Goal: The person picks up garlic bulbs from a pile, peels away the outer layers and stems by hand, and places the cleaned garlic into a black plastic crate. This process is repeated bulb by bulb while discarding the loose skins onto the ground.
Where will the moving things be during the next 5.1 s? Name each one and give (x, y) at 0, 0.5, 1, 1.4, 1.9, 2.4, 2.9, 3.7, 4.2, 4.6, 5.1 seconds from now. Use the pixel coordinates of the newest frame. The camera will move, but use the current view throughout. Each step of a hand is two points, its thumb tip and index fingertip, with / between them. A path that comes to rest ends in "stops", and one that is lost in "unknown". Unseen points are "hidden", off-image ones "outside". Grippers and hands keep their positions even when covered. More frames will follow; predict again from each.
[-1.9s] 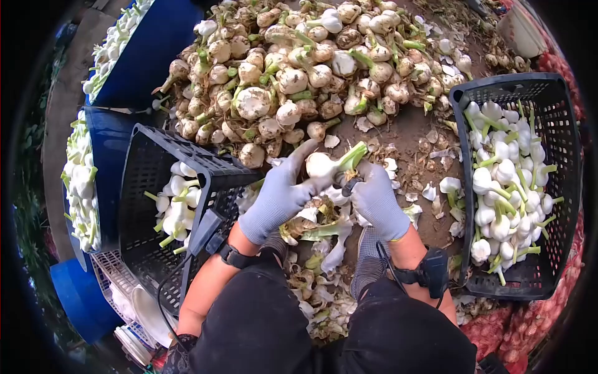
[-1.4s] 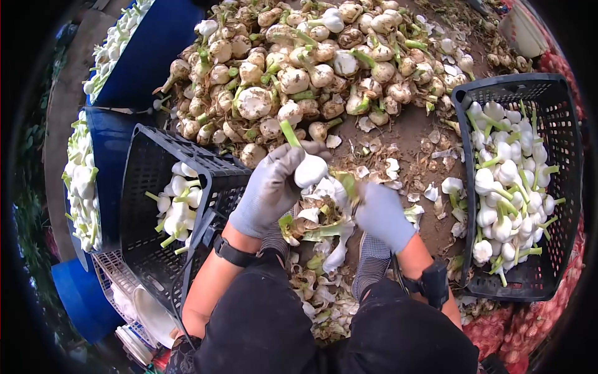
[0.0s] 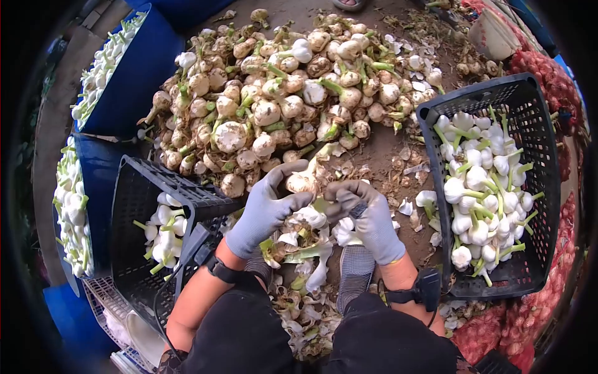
garlic bulb: (304, 181) (314, 203) (303, 190) (325, 207) (309, 159) hidden hidden hidden hidden hidden hidden
garlic bulb: (361, 129) (361, 129) (361, 129) (361, 129) (361, 129) (365, 125) (306, 197) (295, 191) (292, 198) (277, 180) (283, 188)
left hand: (311, 199)/(305, 169) (319, 221)/(319, 187) (304, 183)/(309, 168) (328, 224)/(320, 195) (284, 144)/(308, 137) (310, 182)/(314, 172) (314, 208)/(310, 177) (288, 192)/(298, 165) (309, 201)/(297, 184) (256, 167)/(270, 162) (269, 166)/(282, 173)
right hand: (339, 194)/(332, 188) (334, 208)/(325, 211) (317, 204)/(310, 195) (326, 226)/(316, 210) (330, 273)/(331, 266) (359, 141)/(358, 119) (333, 208)/(319, 190) (319, 203)/(318, 203) (316, 216)/(308, 207) (310, 306)/(306, 305) (293, 253)/(283, 250)

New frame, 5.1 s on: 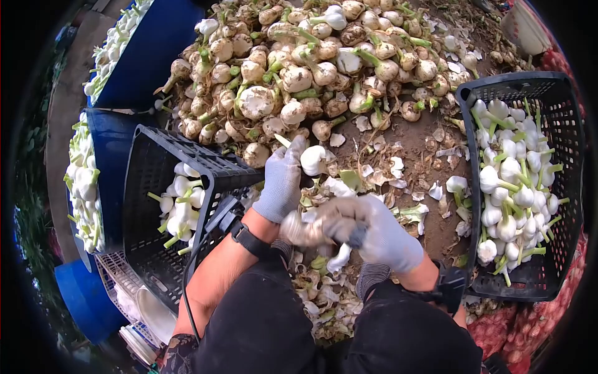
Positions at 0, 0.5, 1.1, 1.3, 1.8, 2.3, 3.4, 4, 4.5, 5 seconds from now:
garlic bulb: (314, 160) (540, 117) hidden hidden hidden hidden hidden hidden hidden hidden
garlic bulb: (411, 110) (411, 110) (347, 162) (341, 167) (339, 159) (338, 166) (313, 153) hidden hidden hidden
garlic bulb: (380, 120) (380, 120) (380, 120) (380, 120) (380, 120) (380, 120) (380, 120) (384, 116) (346, 168) (336, 170)
left hand: (300, 134)/(313, 143) (367, 52)/(364, 40) (356, 183)/(354, 137) (352, 190)/(344, 152) (338, 164)/(342, 139) (348, 181)/(343, 147) (298, 139)/(318, 138) (333, 126)/(341, 116) (352, 191)/(352, 151) (336, 187)/(345, 147)
right hand: (326, 233)/(314, 229) (381, 146)/(383, 135) (362, 160)/(354, 147) (360, 168)/(350, 161) (360, 168)/(355, 156) (362, 170)/(352, 175) (346, 273)/(325, 267) (382, 118)/(386, 114) (361, 162)/(353, 170) (356, 173)/(349, 166)

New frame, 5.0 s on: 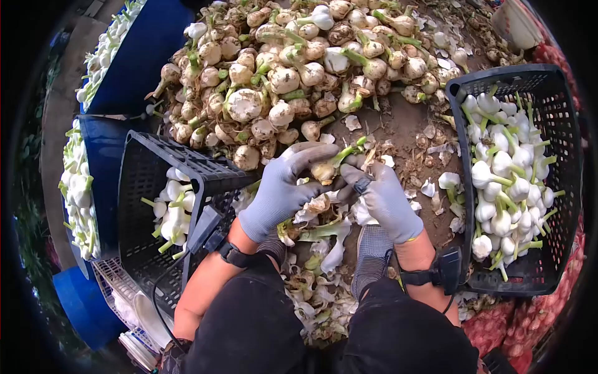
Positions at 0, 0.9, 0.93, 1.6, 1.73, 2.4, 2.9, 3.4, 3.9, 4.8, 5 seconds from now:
garlic bulb: (324, 170) (321, 174) (321, 174) (317, 168) (317, 167) (341, 161) (323, 170) (322, 164) (328, 179) (331, 165) (325, 159)
left hand: (324, 187)/(332, 147) (319, 186)/(329, 146) (321, 187)/(330, 147) (340, 190)/(328, 144) (339, 188)/(329, 146) (315, 188)/(307, 147) (329, 186)/(331, 147) (336, 181)/(321, 155) (333, 192)/(333, 162) (326, 163)/(324, 152) (330, 165)/(326, 147)
right hand: (344, 172)/(337, 166) (333, 172)/(339, 166) (335, 171)/(340, 164) (331, 172)/(329, 167) (336, 172)/(336, 162) (355, 161)/(354, 158) (386, 145)/(383, 135) (350, 171)/(348, 161) (360, 181)/(342, 153) (353, 186)/(353, 173) (346, 190)/(343, 176)

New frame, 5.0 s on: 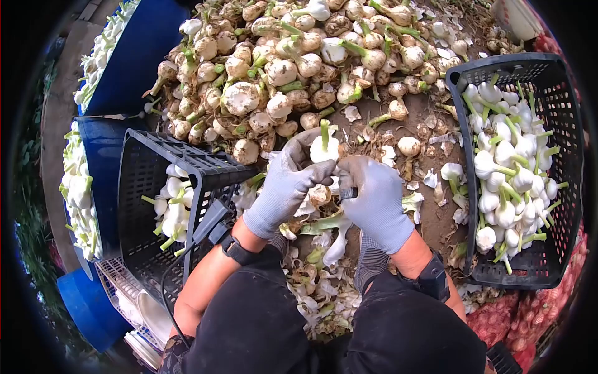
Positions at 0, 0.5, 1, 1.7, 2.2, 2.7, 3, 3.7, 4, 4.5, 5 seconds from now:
garlic bulb: (324, 150) (327, 165) (383, 156) hidden hidden hidden hidden hidden hidden hidden hidden
garlic bulb: (409, 146) (409, 146) (409, 146) (344, 173) (338, 176) (326, 159) (328, 162) (294, 141) (535, 152) hidden hidden
garlic bulb: (398, 109) (398, 109) (398, 109) (398, 109) (398, 109) (398, 109) (398, 109) (398, 109) (398, 109) (349, 161) (335, 158)
left hand: (329, 156)/(325, 137) (329, 178)/(319, 148) (399, 183)/(378, 120) (353, 194)/(360, 145) (347, 195)/(347, 153) (311, 145)/(343, 156) (312, 145)/(311, 132) (268, 125)/(297, 121) (376, 48)/(352, 22) (356, 176)/(355, 134) (340, 174)/(340, 132)
right hand: (346, 181)/(343, 166) (343, 177)/(340, 162) (370, 191)/(365, 179) (365, 184)/(365, 140) (356, 168)/(346, 170) (354, 169)/(356, 161) (351, 190)/(341, 177) (358, 270)/(335, 261) (356, 175)/(343, 161) (373, 156)/(363, 144) (358, 157)/(345, 160)

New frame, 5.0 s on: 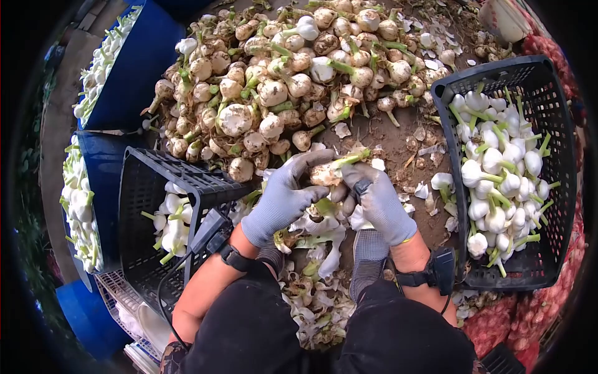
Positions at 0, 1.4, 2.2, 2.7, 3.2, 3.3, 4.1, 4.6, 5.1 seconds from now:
garlic bulb: (325, 175) (297, 163) hidden hidden hidden hidden hidden hidden hidden
garlic bulb: hidden (363, 182) (333, 179) (318, 182) (315, 175) (314, 192) (245, 163) hidden hidden
garlic bulb: (338, 111) (338, 111) (338, 111) (338, 111) (338, 111) (338, 111) (338, 111) (338, 112) (321, 175)
left hand: (329, 192)/(328, 151) (282, 149)/(300, 138) (341, 202)/(336, 150) (328, 204)/(324, 156) (307, 168)/(307, 154) (307, 162)/(304, 147) (247, 162)/(254, 146) (158, 162)/(141, 132) (334, 198)/(323, 149)
right hand: (346, 174)/(334, 177) (336, 255)/(331, 248) (351, 187)/(344, 163) (336, 180)/(332, 185) (333, 197)/(325, 194) (330, 204)/(321, 190) (293, 209)/(296, 180) (364, 114)/(340, 91) (335, 165)/(327, 161)

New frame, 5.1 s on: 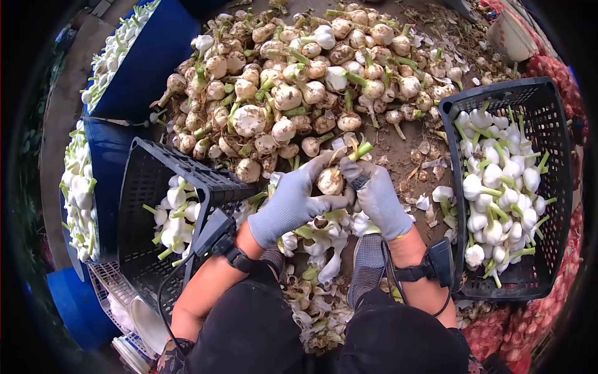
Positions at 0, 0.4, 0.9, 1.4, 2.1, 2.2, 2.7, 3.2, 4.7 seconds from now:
garlic bulb: (331, 180) (326, 177) (321, 179) (332, 184) (528, 189) (547, 200) hidden hidden hidden
small garlic bulb: hidden hidden hidden hidden hidden (403, 151) (355, 167) (336, 188) (321, 182)
left hand: (344, 203)/(336, 156) (311, 165)/(331, 165) (317, 163)/(317, 156) (342, 192)/(334, 156) (444, 116)/(412, 56) (366, 103)/(365, 81) (343, 185)/(353, 148) (336, 202)/(337, 172) (317, 175)/(323, 164)
right hand: (346, 171)/(339, 167) (350, 181)/(344, 181) (337, 208)/(328, 200) (359, 179)/(350, 160) (364, 196)/(359, 173) (390, 162)/(389, 149) (367, 179)/(361, 166) (351, 188)/(343, 197) (333, 192)/(330, 188)

